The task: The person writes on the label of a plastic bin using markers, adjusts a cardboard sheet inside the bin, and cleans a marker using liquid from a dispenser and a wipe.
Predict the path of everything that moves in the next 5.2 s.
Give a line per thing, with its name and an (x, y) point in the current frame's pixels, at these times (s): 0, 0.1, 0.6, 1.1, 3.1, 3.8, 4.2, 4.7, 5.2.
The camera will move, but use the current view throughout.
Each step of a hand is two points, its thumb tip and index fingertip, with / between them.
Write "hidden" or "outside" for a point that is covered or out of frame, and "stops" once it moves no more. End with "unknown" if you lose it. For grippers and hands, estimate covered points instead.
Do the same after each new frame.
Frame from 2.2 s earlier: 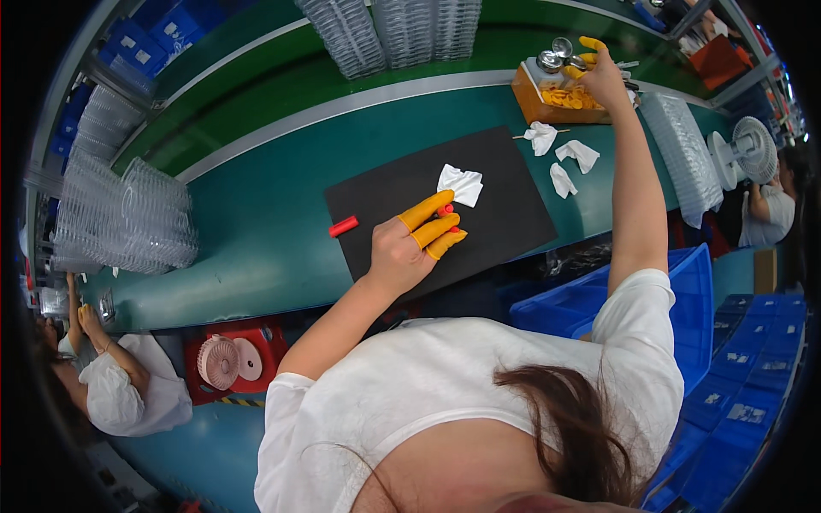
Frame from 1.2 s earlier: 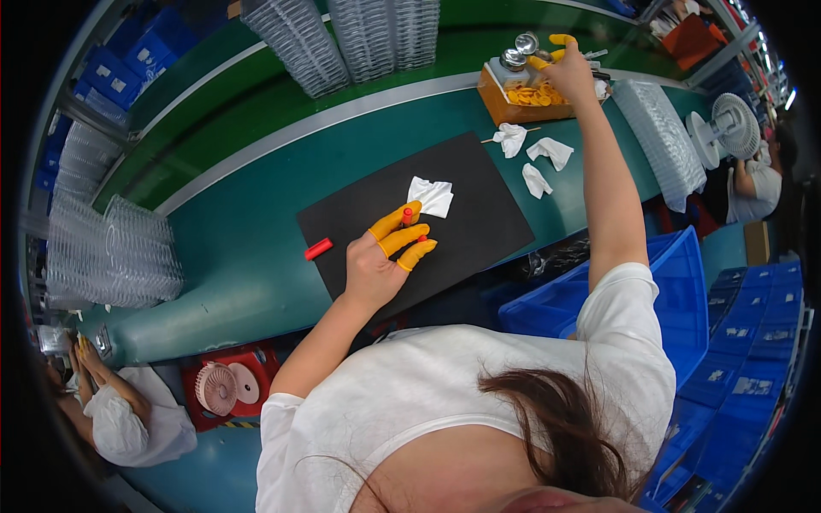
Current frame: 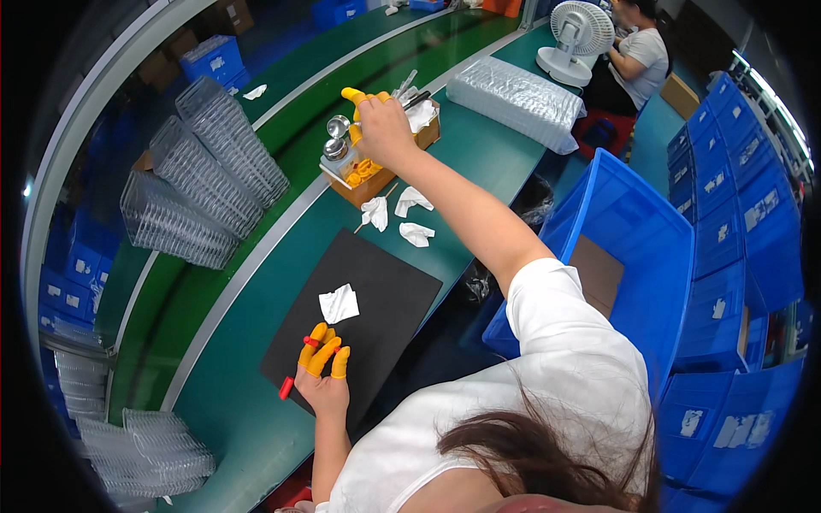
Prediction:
black marker with red ends: (316, 344) (317, 341) (316, 349) (319, 350) (361, 295) (358, 304) (360, 302) (363, 231) (363, 212)
red marker nib piece: hidden hidden hidden hidden (378, 308) (377, 316) (379, 313) (381, 239) (378, 216)
metal dispenser pump top with tube: (339, 127) (339, 127) (339, 127) (339, 127) (351, 135) (348, 134) (352, 128) (371, 96) (390, 101)
left hand: (345, 350)/(334, 341) (347, 349)/(336, 340) (347, 354)/(335, 346) (351, 355)/(338, 347) (384, 316)/(374, 303) (385, 322)/(373, 308) (386, 319)/(374, 306) (386, 249)/(377, 235) (383, 226)/(374, 213)
right hand: (360, 136)/(357, 108) (356, 132)/(355, 117) (334, 137)/(332, 129) (361, 145)/(374, 114) (372, 134)/(372, 90) (361, 141)/(377, 114) (357, 133)/(380, 99) (375, 98)/(401, 75) (405, 90)/(409, 90)

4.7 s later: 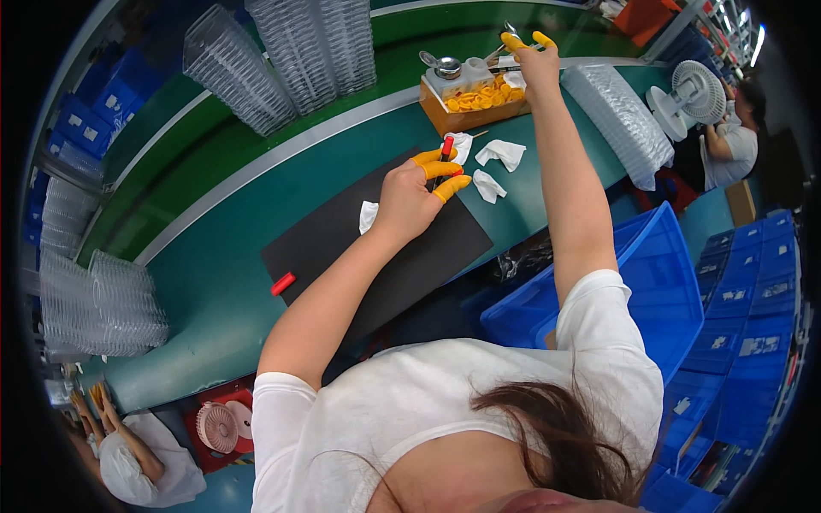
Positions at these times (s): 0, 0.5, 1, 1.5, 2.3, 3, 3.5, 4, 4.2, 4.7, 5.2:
black marker with red ends: (444, 156) (450, 139) (467, 154) (469, 157) (465, 162) (446, 175) (442, 165) (409, 184) (394, 194) (406, 219) (371, 253)
red marker nib piece: (458, 173) (464, 150) (478, 170) (480, 174) (477, 178) (460, 190) (457, 179) (420, 192) (399, 196) (322, 229) (303, 240)
metal dispenser pump top with tube: (512, 38) (522, 54) (523, 88) (520, 98) (536, 67) (499, 44) (506, 42) (483, 59) stops
left hand: (459, 185)/(456, 168) (464, 162)/(461, 146) (479, 181)/(473, 164) (480, 185)/(477, 168) (476, 189)/(471, 172) (462, 201)/(458, 181) (457, 190)/(452, 173) (430, 205)/(426, 183) (407, 209)/(408, 187) (315, 226)/(329, 211) (288, 240)/(298, 216)
right hand: (504, 44)/(535, 37) (533, 52)/(534, 54) (549, 101)/(532, 87) (545, 115)/(531, 96) (550, 83)/(547, 72) (486, 57)/(524, 41) (492, 53)/(526, 42) (451, 173)/(443, 153) (416, 210)/(401, 201) (426, 241)/(416, 222) (393, 273)/(384, 255)

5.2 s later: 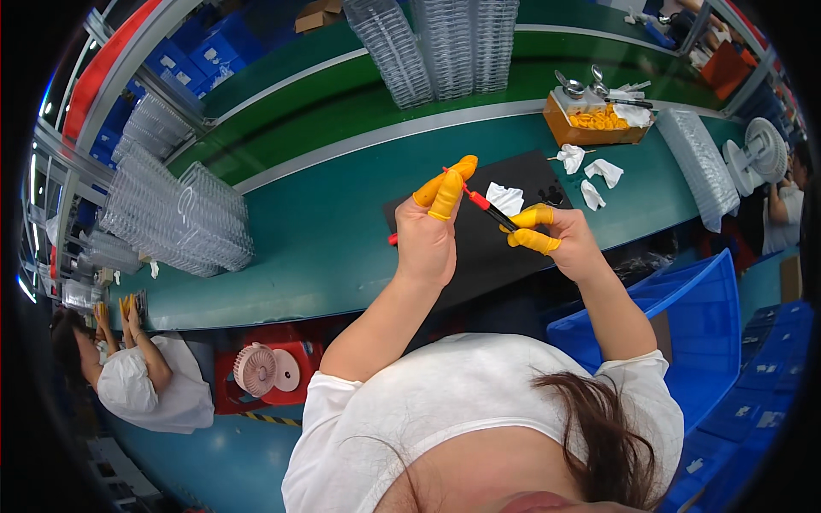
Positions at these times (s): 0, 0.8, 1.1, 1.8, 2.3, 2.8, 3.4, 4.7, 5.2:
black marker with red ends: (502, 219) (500, 221) (499, 221) (502, 218) (493, 239) (469, 246) (475, 228) (461, 257) (443, 263)
red marker cap: (394, 239) (394, 239) (394, 239) (394, 239) (394, 239) (394, 239) (394, 239) (429, 259) (417, 260)
red marker nib piece: (462, 186) (459, 185) (458, 185) (459, 187) (462, 203) (453, 219) (447, 186) hidden hidden

